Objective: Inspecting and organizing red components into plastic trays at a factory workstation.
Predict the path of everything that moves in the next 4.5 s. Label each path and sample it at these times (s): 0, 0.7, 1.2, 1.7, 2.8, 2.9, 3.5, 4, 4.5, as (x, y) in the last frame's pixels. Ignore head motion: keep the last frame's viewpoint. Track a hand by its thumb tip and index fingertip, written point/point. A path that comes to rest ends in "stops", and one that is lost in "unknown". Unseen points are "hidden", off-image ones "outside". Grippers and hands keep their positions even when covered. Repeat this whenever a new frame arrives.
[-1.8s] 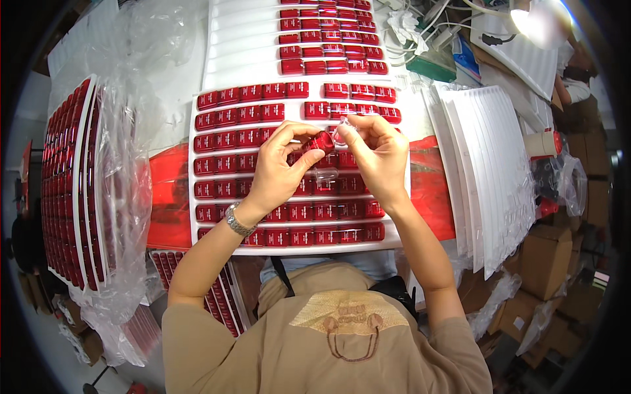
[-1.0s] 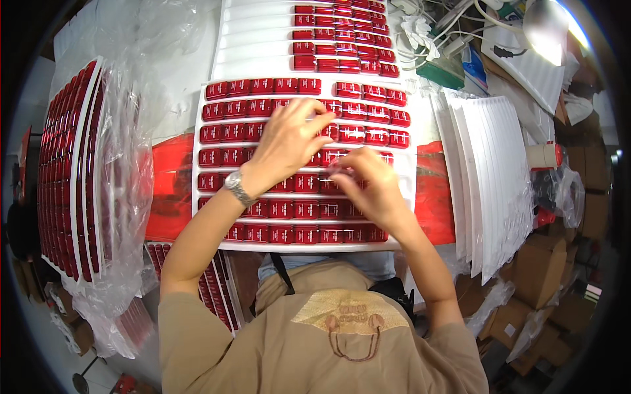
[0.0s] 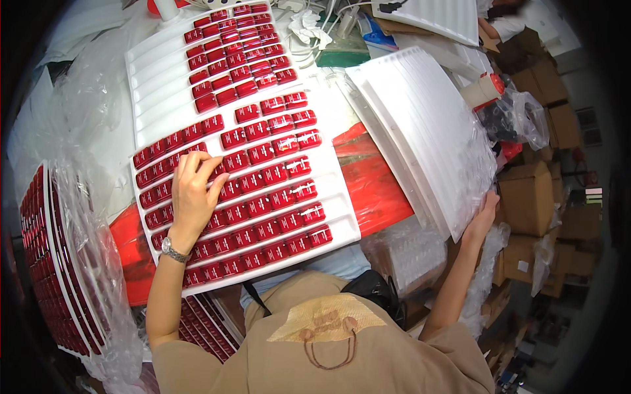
white ribbed plastic tray: (429, 133) (425, 134) (437, 132) (427, 133) (417, 100) (414, 105) stops
glossy red component: (194, 153) (194, 153) (194, 153) (194, 153) (194, 153) (194, 153) (207, 147) (206, 158) (219, 146)
clear plastic cap: hidden hidden hidden hidden hidden hidden hidden (223, 130) (269, 107)
left hand: (221, 173)/(215, 159) (407, 156)/(396, 174) (415, 132)/(404, 158) (402, 146)/(390, 178) (392, 142)/(382, 166) (388, 160)/(376, 181) (212, 156)/(209, 142) (213, 169)/(207, 146) (220, 150)/(218, 137)
right hand: (496, 193)/(488, 185) (491, 189)/(477, 177) (490, 183)/(495, 175) (484, 178)/(479, 169) (472, 126)/(478, 127) (449, 109)/(457, 101) (452, 99)/(456, 92) (212, 141)/(216, 130) (271, 98)/(271, 100)

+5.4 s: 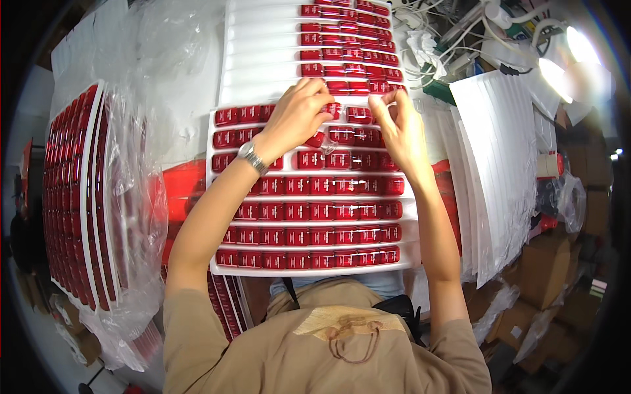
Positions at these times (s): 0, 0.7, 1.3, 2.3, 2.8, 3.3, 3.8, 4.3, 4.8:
glossy red component: (298, 112) (298, 112) (297, 114) (319, 114) (312, 115) stops
glossy red component: hidden hidden hidden hidden (269, 113) (325, 147) (293, 110) (286, 115) (286, 115)
glossy red component: hidden hidden hidden hidden (271, 141) (271, 141) (271, 141) (269, 139) (296, 142)
clear plastic cap: (327, 147) (335, 138) (342, 130) hidden hidden hidden hidden hidden hidden
clear plastic cap: hidden hidden hidden hidden (393, 142) (337, 134) hidden hidden hidden
clear plastic cap: hidden hidden hidden hidden hidden hidden hidden (485, 160) (269, 206)
left hand: (331, 114)/(334, 100) (307, 147)/(309, 124) (305, 137)/(313, 116) (320, 120)/(321, 106) (267, 117)/(267, 107) (314, 154)/(305, 148) (292, 114)/(289, 106) (269, 143)/(268, 128) (292, 155)/(288, 135)
right hand: (366, 100)/(381, 107) (332, 123)/(339, 102) (351, 131)/(345, 129) (513, 205)/(518, 202) (408, 138)/(405, 122) (340, 129)/(347, 135) (518, 204)/(522, 196) (496, 157)/(488, 147) (326, 142)/(325, 135)

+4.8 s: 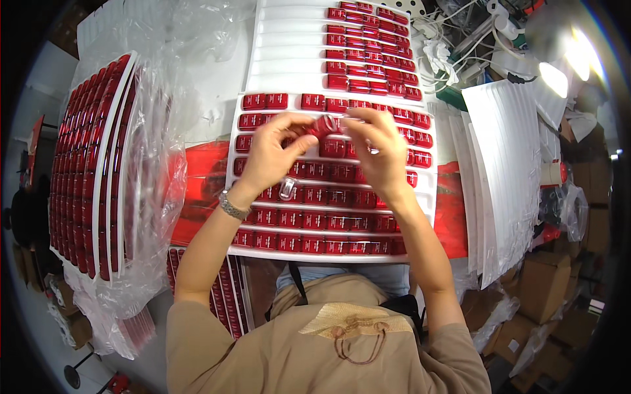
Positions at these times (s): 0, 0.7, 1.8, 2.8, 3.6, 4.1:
glossy red component: (277, 101) (314, 104) (292, 101) stops
glossy red component: (249, 122) hidden hidden hidden (288, 157) (265, 121)
clear plastic cap: (288, 188) (288, 188) (339, 124) hidden hidden hidden
left hand: (316, 140)/(314, 122) (313, 120)/(310, 104) (289, 132)/(285, 111) (289, 127)/(291, 107) (303, 174)/(304, 150) (255, 105)/(253, 95)
right hand: (349, 130)/(350, 123) (342, 95)/(341, 87) (342, 110)/(343, 122) (511, 233)/(520, 217) (288, 149)/(330, 159) (380, 142)/(378, 135)

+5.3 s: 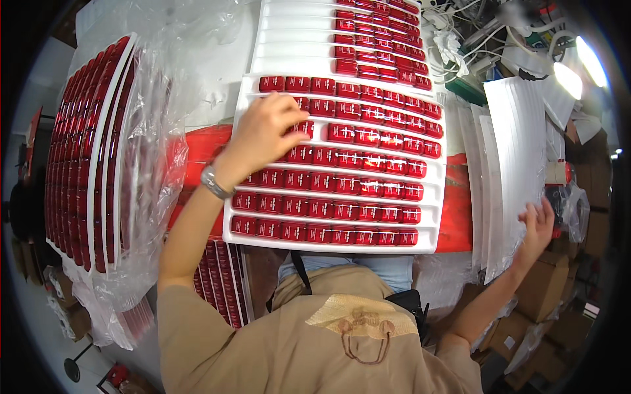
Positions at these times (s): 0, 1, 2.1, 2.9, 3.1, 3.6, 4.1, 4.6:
glossy red component: (302, 129) (301, 129) hidden hidden hidden (316, 132) hidden hidden
glossy red component: (244, 130) (244, 130) (244, 130) (271, 141) (286, 147) (266, 129) (265, 132) hidden
clear plastic cap: hidden hidden hidden (322, 131) (303, 155) hidden hidden hidden
left hand: (301, 135)/(304, 117) (294, 137)/(298, 121) (305, 147)/(293, 128) (284, 149)/(275, 127) (295, 159)/(283, 140) (267, 136)/(268, 114) (414, 181)/(418, 164) (412, 173)/(419, 152)
right hand: (531, 208)/(535, 200) (504, 239)/(514, 234) (312, 146)/(315, 137) (316, 108)/(325, 107) (275, 155)/(285, 126) (451, 171)/(455, 165) (452, 180)/(449, 173) (521, 247)/(530, 244)

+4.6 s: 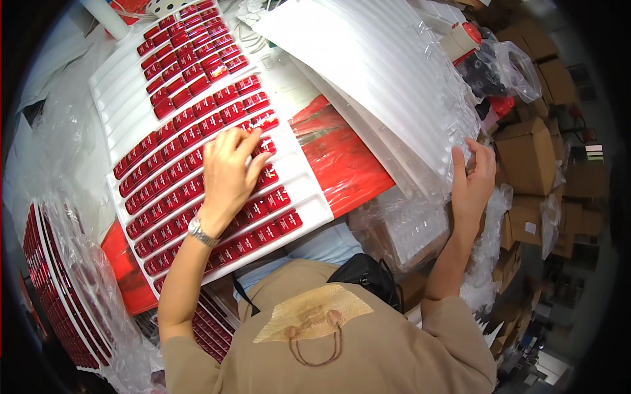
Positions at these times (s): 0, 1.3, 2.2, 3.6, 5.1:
glossy red component: (264, 147) (250, 153) stops
glossy red component: hidden (245, 191) (234, 162) stops
glossy red component: hidden hidden (215, 176) (232, 166) (232, 166)
left hand: (266, 156)/(259, 133) (261, 201)/(252, 176) (222, 182)/(209, 161) (201, 192)/(191, 176) (184, 207)/(173, 191)
right hand: (458, 150)/(469, 141) (256, 158)/(269, 174) (454, 101)/(459, 93) (442, 64)/(433, 54) (243, 160)/(232, 149)

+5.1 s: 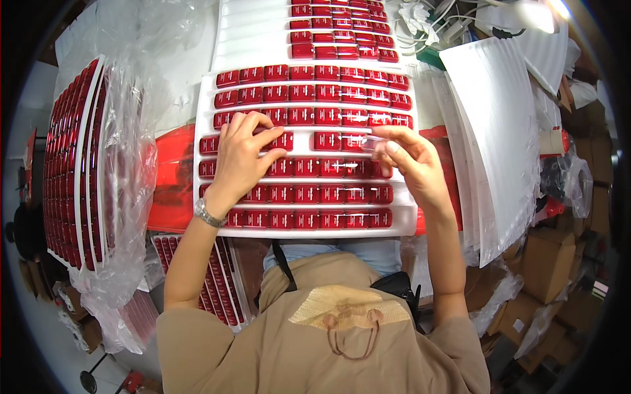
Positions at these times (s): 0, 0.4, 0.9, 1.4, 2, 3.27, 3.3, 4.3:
glossy red component: (281, 141) (321, 166) (306, 141) stops
glossy red component: hidden hidden (257, 141) (325, 190) (277, 142) stops
clear plastic cap: (373, 143) (336, 165) hidden hidden hidden hidden hidden hidden
left hand: (283, 151)/(281, 130) (311, 178)/(312, 155) (273, 149)/(272, 123) (327, 209)/(325, 179) (251, 151)/(247, 128) (223, 150)/(221, 131) (214, 152)/(212, 133) (224, 151)/(222, 135)
right hand: (385, 147)/(374, 131) (328, 184)/(337, 158) (518, 196)/(523, 195) (333, 203)/(335, 177) (531, 174)/(539, 172) (526, 169)/(529, 164) (524, 170)/(527, 164) (564, 154)/(563, 145)

